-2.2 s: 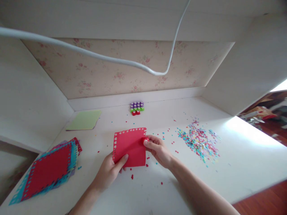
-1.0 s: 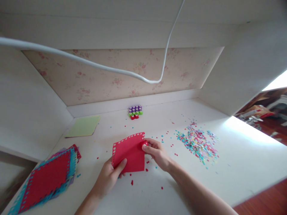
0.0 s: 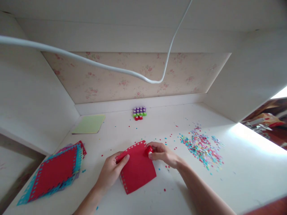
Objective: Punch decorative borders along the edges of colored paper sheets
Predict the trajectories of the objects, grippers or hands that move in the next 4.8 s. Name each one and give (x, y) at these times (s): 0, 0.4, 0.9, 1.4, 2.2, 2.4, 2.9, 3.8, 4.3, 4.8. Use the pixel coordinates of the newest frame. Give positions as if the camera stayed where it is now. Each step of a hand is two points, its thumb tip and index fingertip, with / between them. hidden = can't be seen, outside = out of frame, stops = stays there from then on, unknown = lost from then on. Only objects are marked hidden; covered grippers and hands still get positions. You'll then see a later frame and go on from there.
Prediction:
red paper sheet: (137, 168) (135, 165) (135, 164) (134, 162) (132, 162) (132, 163) (127, 155) (122, 148) (127, 151) (128, 152)
red craft punch: (149, 150) (153, 144) (156, 137) (165, 132) (169, 126) stops
red craft punch: (141, 118) (141, 118) (141, 118) (141, 118) (141, 118) (141, 118) (141, 118) (146, 124) (147, 142) (145, 144)
left hand: (129, 155)/(133, 154) (128, 154)/(130, 153) (128, 153)/(129, 153) (127, 155)/(126, 149) (123, 151)/(123, 149) (123, 151)/(124, 149) (118, 148)/(118, 145) (119, 148)/(121, 148) (125, 152)/(125, 151) (124, 154)/(125, 150)
right hand: (149, 156)/(146, 152) (153, 145)/(150, 145) (154, 139)/(152, 136) (166, 131)/(164, 129) (169, 125)/(166, 125) (170, 126)/(167, 127) (168, 124)/(165, 123) (144, 124)/(144, 122) (149, 141)/(144, 137) (147, 144)/(144, 139)

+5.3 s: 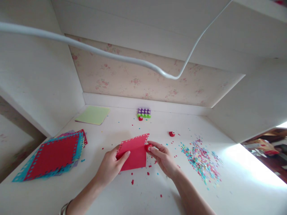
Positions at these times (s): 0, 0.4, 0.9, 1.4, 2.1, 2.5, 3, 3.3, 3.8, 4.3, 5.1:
red craft punch: (148, 148) (148, 149) (149, 150) (149, 151) (151, 151) (151, 150) (153, 151) (153, 152) (151, 153) (160, 147) (182, 133)
left hand: (130, 152)/(131, 149) (131, 154)/(133, 150) (132, 153)/(133, 145) (133, 154)/(134, 145) (133, 153)/(134, 147) (133, 154)/(134, 147) (134, 154)/(136, 149) (134, 155)/(136, 149) (132, 152)/(134, 147) stops
right hand: (151, 148)/(147, 142) (149, 151)/(147, 143) (149, 150)/(145, 145) (148, 153)/(144, 149) (149, 151)/(146, 150) (148, 152)/(145, 151) (148, 153)/(147, 155) (149, 153)/(148, 156) (148, 156)/(146, 154) (157, 151)/(154, 145) (181, 134)/(178, 132)

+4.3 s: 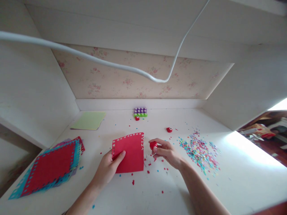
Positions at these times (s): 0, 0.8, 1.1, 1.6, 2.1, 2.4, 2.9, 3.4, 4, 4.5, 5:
red paper sheet: (129, 153) (130, 154) (130, 154) (130, 154) (129, 153) (128, 151) (127, 150) (125, 147) (129, 146) stops
red craft punch: (153, 145) (177, 128) (175, 128) (173, 129) stops
red craft punch: (137, 118) (137, 118) (137, 118) (137, 118) (137, 118) (137, 118) (140, 122) (147, 141) (146, 145) stops
right hand: (154, 149)/(150, 143) (177, 129)/(174, 128) (176, 128)/(172, 128) (175, 129)/(170, 128) (161, 123)/(158, 122) (142, 123)/(137, 118) (140, 123)/(139, 121) (151, 140)/(148, 137) (149, 144)/(147, 139) stops

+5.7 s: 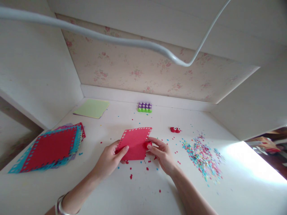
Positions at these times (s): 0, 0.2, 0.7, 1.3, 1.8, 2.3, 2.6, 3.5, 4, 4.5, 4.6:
red craft punch: (148, 145) (148, 145) (148, 146) (150, 146) (150, 146) (151, 146) (151, 146) (151, 147) stops
left hand: (129, 145)/(132, 140) (129, 145)/(131, 140) (130, 147)/(133, 141) (131, 148)/(133, 142) (131, 148)/(134, 143) (132, 149)/(134, 144) (131, 148)/(132, 143) (133, 149)/(135, 145) (133, 150)/(135, 145) (131, 147)/(133, 143) (131, 147)/(133, 144)
right hand: (149, 146)/(147, 139) (149, 146)/(146, 140) (147, 149)/(144, 142) (147, 150)/(144, 145) (148, 149)/(144, 144) (147, 149)/(144, 144) (148, 149)/(145, 144) (147, 150)/(145, 146) (148, 149)/(145, 147) (148, 153)/(145, 149) (148, 153)/(145, 149)

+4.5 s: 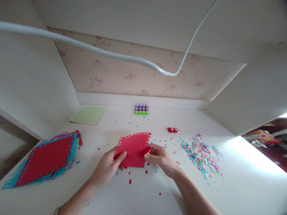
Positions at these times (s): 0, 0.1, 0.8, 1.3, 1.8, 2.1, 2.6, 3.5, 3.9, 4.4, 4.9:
red paper sheet: (133, 150) (133, 150) (132, 150) (130, 145) (128, 145) (128, 145) (128, 145) (126, 144) (126, 144) (130, 145) (130, 147)
red craft punch: (147, 152) (147, 152) (151, 149) (158, 142) (183, 129) (180, 130) stops
green craft punch: (147, 113) (147, 113) (147, 113) (147, 113) (147, 113) (147, 113) (147, 113) (148, 115) (147, 140) (144, 152) (145, 152)
left hand: (128, 151)/(130, 147) (128, 152)/(130, 148) (127, 151)/(128, 153) (126, 149)/(127, 147) (125, 149)/(125, 147) (124, 149)/(124, 147) (123, 148)/(124, 149) (120, 147)/(122, 146) (121, 148)/(123, 145) (124, 150)/(125, 147) (125, 150)/(125, 148)
right hand: (145, 156)/(142, 152) (145, 156)/(142, 152) (148, 152)/(148, 148) (153, 143)/(154, 135) (182, 130)/(180, 127) (184, 131)/(181, 128) (181, 128)/(180, 124) (151, 117)/(149, 115) (150, 140)/(150, 135) (147, 155)/(146, 146) (147, 156)/(146, 148)

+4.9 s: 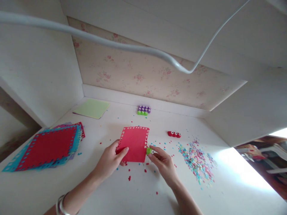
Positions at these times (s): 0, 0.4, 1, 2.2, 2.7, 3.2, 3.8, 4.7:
red paper sheet: (134, 145) (134, 146) (135, 153) (134, 152) (134, 152) (134, 152) (133, 155) (135, 155)
green craft punch: (149, 151) (149, 152) (147, 161) (142, 157) hidden hidden (154, 165) (186, 135)
left hand: (129, 147)/(128, 145) (130, 148)/(129, 146) (136, 162)/(131, 144) (140, 169)/(140, 160) (144, 167)/(147, 156) (148, 168)/(154, 160) (139, 162)/(142, 156) (134, 154)/(136, 149)
right hand: (149, 155)/(148, 147) (149, 155)/(147, 148) (151, 157)/(156, 165) (146, 159)/(161, 169) (148, 163)/(158, 168) (151, 163)/(157, 168) (155, 166)/(154, 161) (188, 136)/(184, 134)

